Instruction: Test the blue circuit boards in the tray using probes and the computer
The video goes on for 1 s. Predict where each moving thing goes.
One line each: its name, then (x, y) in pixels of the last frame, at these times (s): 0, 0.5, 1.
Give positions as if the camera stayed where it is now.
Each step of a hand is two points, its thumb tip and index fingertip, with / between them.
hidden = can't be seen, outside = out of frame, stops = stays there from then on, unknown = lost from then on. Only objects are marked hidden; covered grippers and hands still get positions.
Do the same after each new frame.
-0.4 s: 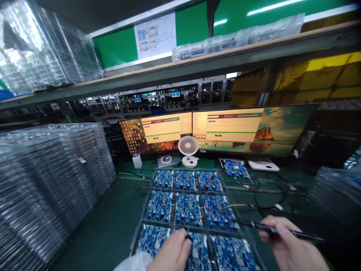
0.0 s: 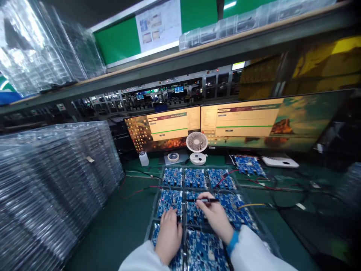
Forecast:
black pen-shaped probe: (202, 200) (184, 197) (183, 198)
right hand: (197, 198)/(198, 199) (179, 195)/(180, 198) (178, 196)/(179, 199)

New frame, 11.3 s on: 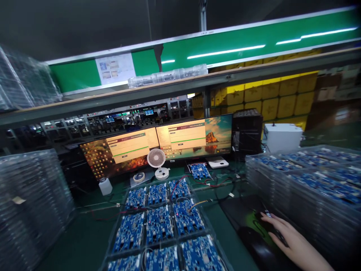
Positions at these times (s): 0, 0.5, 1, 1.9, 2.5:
red and black test lead: (177, 184) (177, 184) (177, 184) (173, 185) (183, 190)

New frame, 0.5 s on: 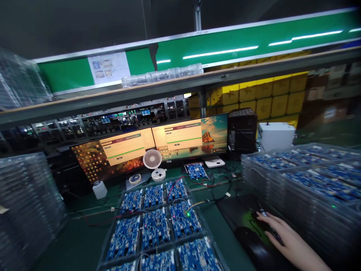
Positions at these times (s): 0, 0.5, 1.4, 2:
red and black test lead: (174, 185) (174, 185) (169, 186) (179, 191)

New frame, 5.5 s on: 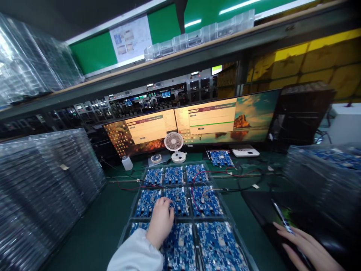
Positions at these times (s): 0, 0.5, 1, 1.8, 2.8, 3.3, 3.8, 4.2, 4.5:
black pen-shaped probe: hidden hidden hidden (293, 235) (299, 235) (303, 238) (304, 238) stops
red and black test lead: (196, 175) (196, 175) (196, 175) (196, 175) (198, 183) (197, 178) stops
left hand: (170, 207)/(173, 202) (174, 201)/(175, 196) (176, 198)/(177, 202) (176, 199)/(177, 204) (195, 199)/(196, 193) (192, 189)/(193, 182) (197, 191)/(199, 188) (205, 195)/(207, 197) (219, 200)/(215, 199)

